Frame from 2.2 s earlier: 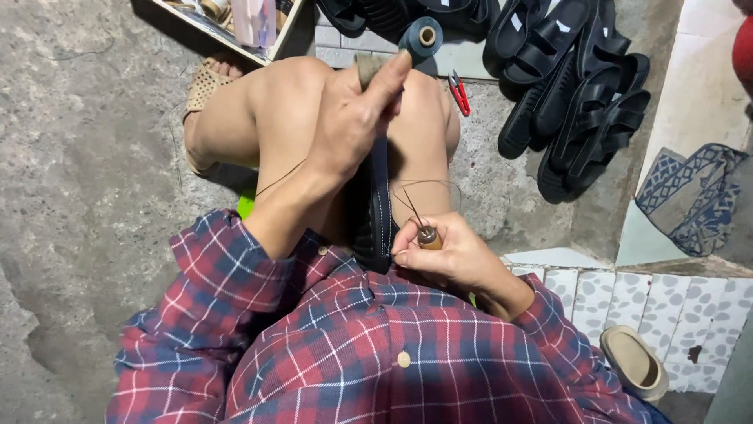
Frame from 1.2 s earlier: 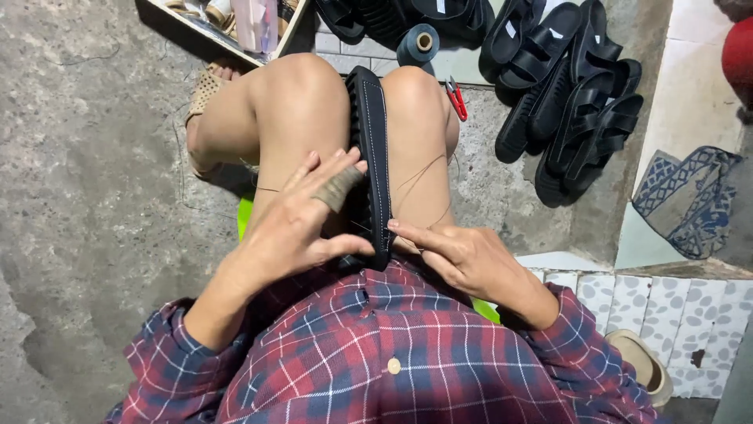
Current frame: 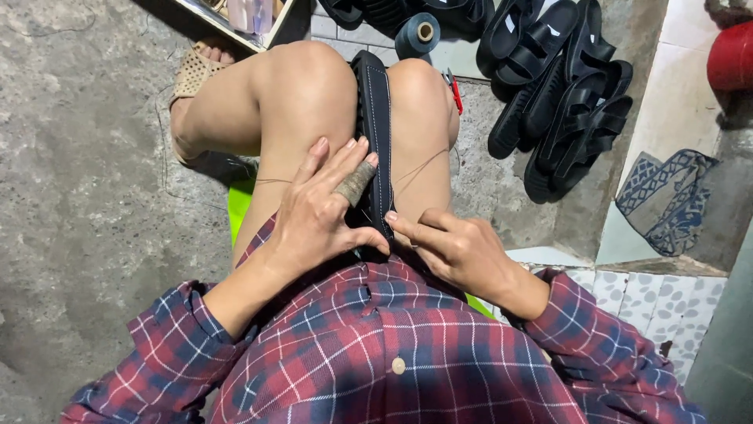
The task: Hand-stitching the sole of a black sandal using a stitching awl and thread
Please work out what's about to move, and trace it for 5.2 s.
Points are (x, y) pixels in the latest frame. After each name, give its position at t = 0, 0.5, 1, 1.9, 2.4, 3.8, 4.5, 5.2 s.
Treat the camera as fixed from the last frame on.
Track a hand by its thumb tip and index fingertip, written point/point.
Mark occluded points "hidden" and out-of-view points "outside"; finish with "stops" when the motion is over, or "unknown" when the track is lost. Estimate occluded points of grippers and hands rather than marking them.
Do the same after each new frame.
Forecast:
black sandal with white stitching: (375, 153) (380, 169) stops
wooden-handled stitching awl: (398, 236) (403, 248) (429, 252) (475, 260) (489, 239) hidden (436, 232) (438, 228)
dark stitching thread: (409, 179) (411, 191) (409, 187) (419, 228) (427, 229) (402, 235) (393, 238) (405, 222)
left hand: (391, 248)/(376, 159) (364, 257)/(351, 234) (359, 236)/(373, 226) (341, 225)/(330, 238) (400, 245)/(382, 243) (349, 262)/(337, 264) (408, 67)/(402, 111) (310, 34)/(280, 69)
right hand: (418, 243)/(393, 228) (414, 255)/(398, 238) (416, 246)/(396, 232) (470, 269)/(449, 209) (481, 248)/(476, 221) unknown

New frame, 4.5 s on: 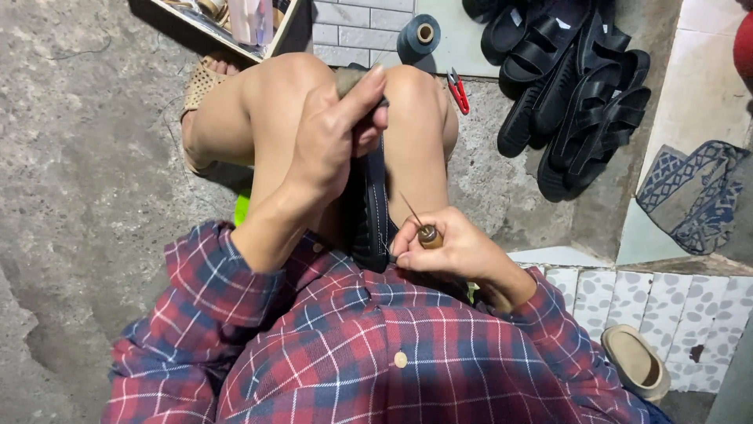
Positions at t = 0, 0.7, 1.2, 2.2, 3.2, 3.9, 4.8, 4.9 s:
black sandal with white stitching: (371, 188) (371, 188) (369, 169) (366, 158) (370, 169) stops
wooden-handled stitching awl: (428, 234) (426, 231) hidden hidden hidden hidden (432, 248) (430, 262)
dark stitching thread: (386, 241) (398, 225) (410, 219) (410, 219) hidden (413, 229) (409, 231) (409, 235)
left hand: (382, 73)/(380, 117) (291, 45)/(264, 81) (374, 261)/(348, 184) (388, 250)/(356, 174) (354, 238)/(357, 230) (370, 226)/(370, 203) (349, 233)/(324, 232) (335, 233)/(304, 235)
right hand: (395, 264)/(397, 257) (433, 235)/(411, 204) (424, 247)/(391, 222) (419, 241)/(386, 217) (410, 253)/(388, 235) (486, 258)/(444, 230) (428, 257)/(421, 255) (432, 266)/(422, 263)

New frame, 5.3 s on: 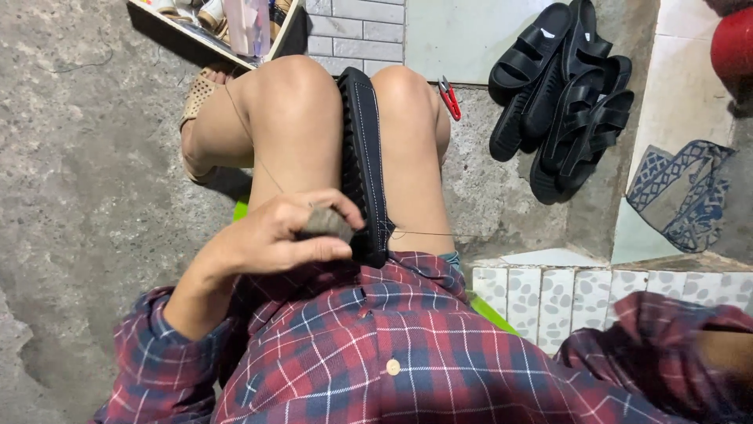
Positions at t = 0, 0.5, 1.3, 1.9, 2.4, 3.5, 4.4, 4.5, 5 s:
black sandal with white stitching: (364, 166) (364, 166) (364, 166) (364, 166) (366, 160) (362, 153) (364, 167) (363, 170) (369, 184)
wooden-handled stitching awl: (423, 245) (420, 239) (416, 203) (688, 156) hidden hidden hidden hidden hidden
dark stitching thread: (412, 233) (377, 226) (375, 225) (367, 211) (424, 205) stops
left hand: (347, 249)/(345, 251) (356, 138)/(372, 168) outside/(376, 46) (233, 67)/(202, 93) (379, 256)/(355, 155) (383, 246)/(351, 155) (362, 263)/(314, 233) (358, 270)/(311, 241) (355, 280)/(341, 219)
right hand: (522, 286)/(507, 268) (400, 245)/(399, 237) (384, 224)/(389, 222) (644, 159)/(655, 124) (425, 235)/(393, 207) (421, 233)/(382, 206) (391, 247)/(370, 213) (388, 255)/(369, 219) (394, 279)/(364, 239)

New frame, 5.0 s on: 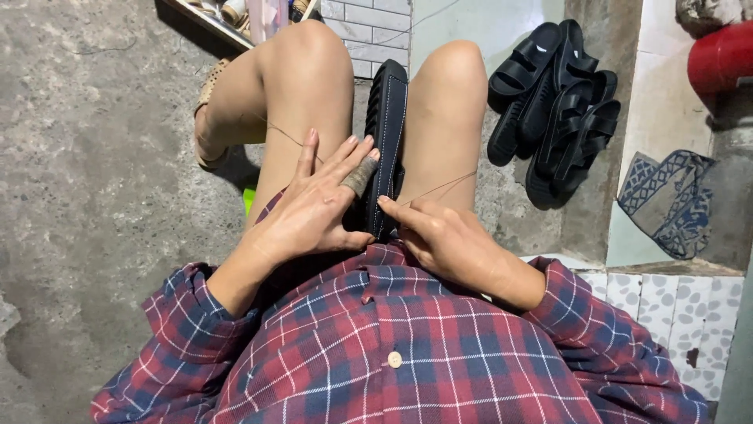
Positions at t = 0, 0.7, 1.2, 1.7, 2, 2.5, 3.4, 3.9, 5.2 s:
black sandal with white stitching: (386, 151) (381, 145) (382, 144) (385, 148) (384, 146) (383, 143) (385, 134) stops
left hand: (369, 244)/(358, 183) (374, 220)/(363, 179) (373, 218)/(373, 153) (372, 246)/(374, 164) (374, 241)/(373, 157) (378, 228)/(364, 192) (367, 206)/(379, 206) (369, 185)/(367, 172) (408, 203)/(406, 188)
right hand: (408, 240)/(381, 199) (412, 222)/(384, 191) (413, 226)/(384, 195) (414, 232)/(388, 200) (414, 225)/(388, 197) (414, 222)/(388, 194) (417, 214)/(394, 197) (417, 215)/(395, 198) (457, 226)/(442, 221)

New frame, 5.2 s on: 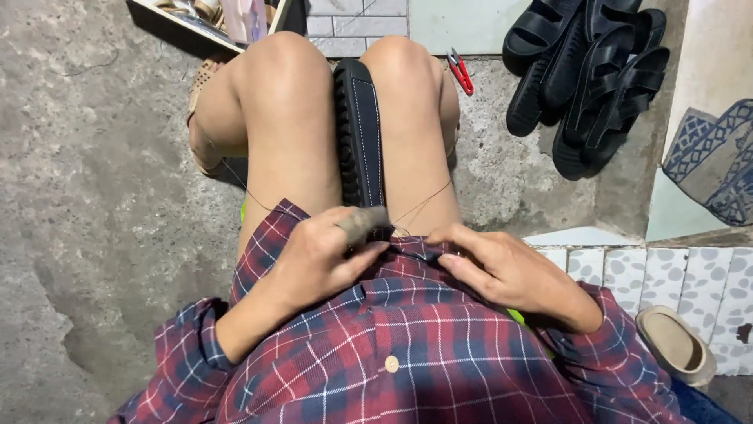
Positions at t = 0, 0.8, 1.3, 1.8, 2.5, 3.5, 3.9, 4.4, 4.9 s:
wooden-handled stitching awl: (448, 247) (427, 247) (457, 275) (462, 236) (416, 206) hidden hidden hidden (386, 231)
dark stitching thread: (412, 214) (399, 219) (404, 220) (402, 226) (389, 229) (401, 129) stops
left hand: (384, 242)/(381, 224) (363, 250)/(341, 259) (365, 251)/(350, 241) (323, 199)/(341, 227) outside/(357, 37) (361, 242)/(350, 173) (372, 248)/(334, 204) (373, 238)/(350, 153) (316, 208)/(340, 197)
right hand: (443, 258)/(429, 249) (419, 255)/(406, 244) (467, 291)/(449, 275) (440, 239)/(429, 216) (388, 236)/(389, 233) (422, 234)/(385, 209) (423, 237)/(383, 209) (411, 230)/(376, 206) (393, 237)/(371, 213)

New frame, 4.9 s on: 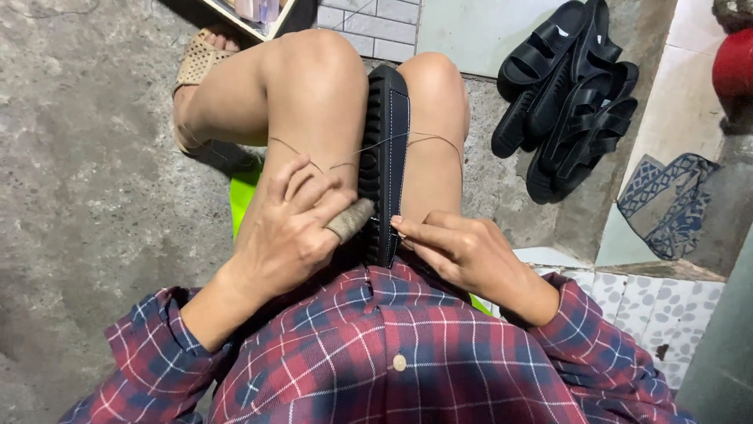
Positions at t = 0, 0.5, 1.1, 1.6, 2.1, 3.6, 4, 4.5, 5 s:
wooden-handled stitching awl: (406, 240) (409, 236) (413, 232) (454, 252) (444, 245) (442, 232) (430, 216) (414, 228) (413, 227)
dark stitching thread: (402, 135) (398, 134) (370, 229) (402, 234) (406, 233) (408, 197) (407, 184) (415, 168) (415, 168)
left hand: (346, 212)/(371, 203) (373, 262)/(381, 259) (370, 229)/(365, 210) (399, 239)/(404, 223) (405, 240)/(391, 244) (434, 43)/(418, 101) outside/(410, 36) (366, 187)/(365, 140) (389, 258)/(336, 226)
right hand: (411, 247)/(394, 221) (416, 243)/(396, 229) (437, 251)/(409, 229) (458, 261)/(446, 260) (445, 253)/(440, 249) (409, 248)/(406, 246) (402, 226)/(400, 224) (437, 245)/(408, 215) (437, 239)/(405, 212)

